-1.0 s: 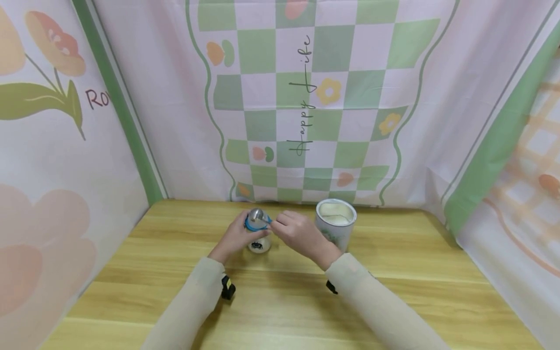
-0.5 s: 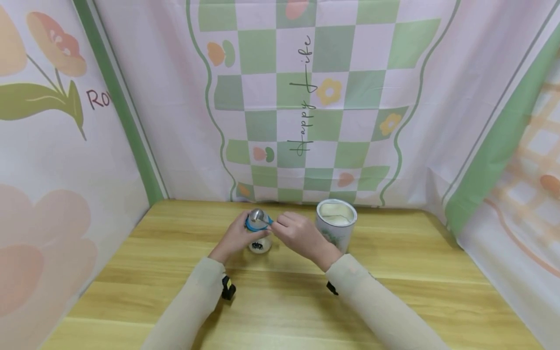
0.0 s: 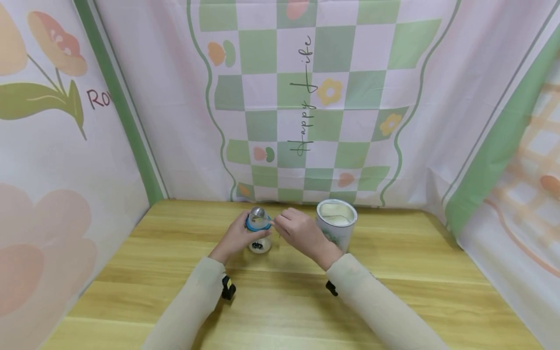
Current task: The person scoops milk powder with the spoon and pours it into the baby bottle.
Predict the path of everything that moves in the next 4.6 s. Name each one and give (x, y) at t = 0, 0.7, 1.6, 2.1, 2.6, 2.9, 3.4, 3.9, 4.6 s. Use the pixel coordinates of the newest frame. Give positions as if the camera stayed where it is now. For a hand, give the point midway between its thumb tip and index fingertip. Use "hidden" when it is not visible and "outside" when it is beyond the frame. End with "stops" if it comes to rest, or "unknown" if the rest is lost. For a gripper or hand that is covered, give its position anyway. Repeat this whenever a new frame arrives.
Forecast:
metal measuring spoon: (263, 216) (267, 209) (287, 203) (307, 203) (318, 202) (329, 203) (338, 204) (342, 207) (343, 214)
left hand: (275, 220) (276, 220) (276, 221) (277, 220) (280, 213) (285, 209) (297, 208) (320, 213) (335, 216)
right hand: (286, 225) (291, 214) (315, 201) (335, 199) (348, 198) (357, 198) (367, 199) (368, 204) (364, 211)

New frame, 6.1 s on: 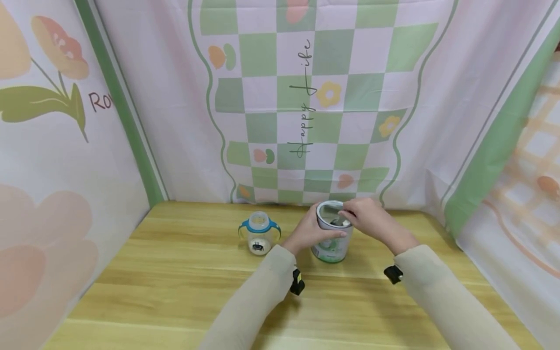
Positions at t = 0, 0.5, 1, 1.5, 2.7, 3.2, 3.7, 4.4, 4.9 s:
metal measuring spoon: (339, 219) (336, 218) (333, 217) (334, 217) (340, 212) (341, 212) (348, 215) (345, 212) (346, 210)
right hand: (355, 216) (351, 220) (350, 219) (351, 214) (366, 210) (367, 208) (375, 211) stops

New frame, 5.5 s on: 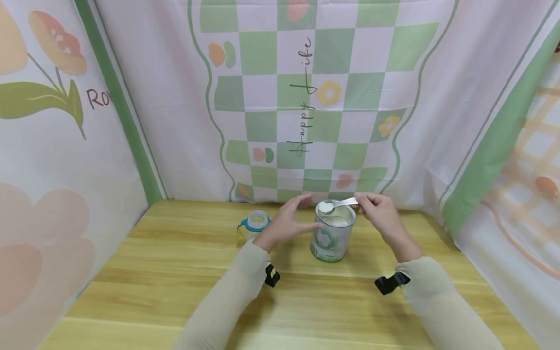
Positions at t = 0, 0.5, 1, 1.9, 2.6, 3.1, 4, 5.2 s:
metal measuring spoon: (337, 204) (323, 202) (305, 202) (278, 204) (270, 207) (268, 208) (265, 214) (264, 218)
left hand: (329, 209) (316, 205) (300, 202) (277, 211) (275, 221) stops
right hand: (366, 200) (353, 198) (336, 199) (306, 201) (296, 204) (294, 206) (288, 212) (285, 229)

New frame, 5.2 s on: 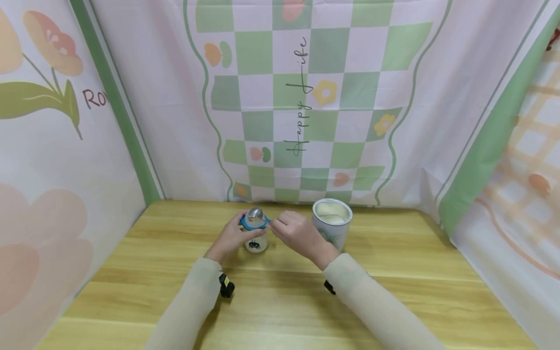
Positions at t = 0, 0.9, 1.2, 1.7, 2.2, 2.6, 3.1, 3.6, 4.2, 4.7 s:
metal measuring spoon: (261, 217) (260, 217) (262, 216) (265, 212) (266, 205) (267, 206) (278, 207) (290, 205) (315, 203) (335, 201)
left hand: (272, 221) (271, 221) (271, 221) (271, 221) (271, 221) (271, 220) (271, 221) (274, 213) (290, 208) (310, 211)
right hand: (282, 228) (281, 227) (282, 225) (286, 218) (290, 208) (295, 206) (304, 203) (318, 200) (342, 197) (362, 195)

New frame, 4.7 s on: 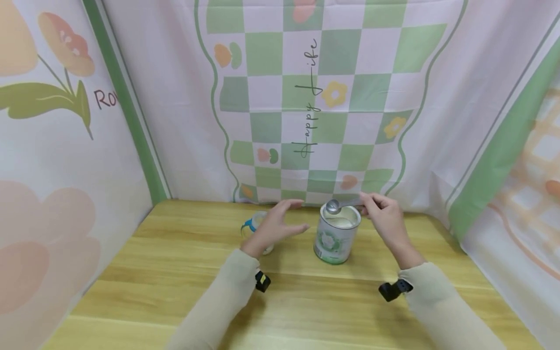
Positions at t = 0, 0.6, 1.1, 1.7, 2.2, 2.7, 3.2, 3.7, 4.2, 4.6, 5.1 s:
metal measuring spoon: (343, 204) (348, 212) (349, 219) (346, 220) (343, 221) (340, 220) (337, 219) (335, 217) (337, 216) (340, 215) (342, 213)
left hand: (318, 214) (336, 216) (345, 218) (351, 216) stops
right hand: (371, 199) (372, 210) (370, 215) (367, 216) (361, 216) (357, 218) (354, 223) (352, 218) (359, 214) (364, 211) (369, 210)

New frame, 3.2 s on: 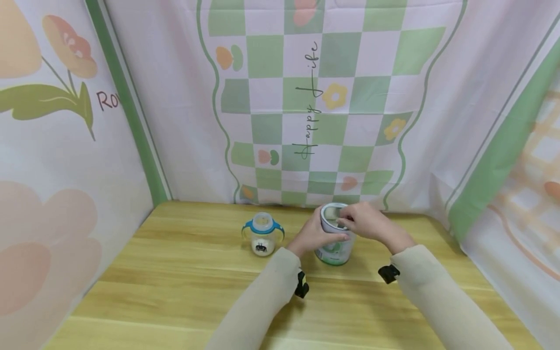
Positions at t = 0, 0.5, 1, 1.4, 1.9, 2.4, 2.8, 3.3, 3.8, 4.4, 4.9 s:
metal measuring spoon: (338, 220) (335, 218) (338, 217) (340, 216) (343, 214) (345, 214) (346, 214) (346, 213) (349, 212) (344, 207) (335, 204)
right hand: (354, 224) (352, 219) (359, 215) (364, 212) (369, 211) (371, 211) (372, 211) (374, 211) (379, 210) (375, 204) (366, 202)

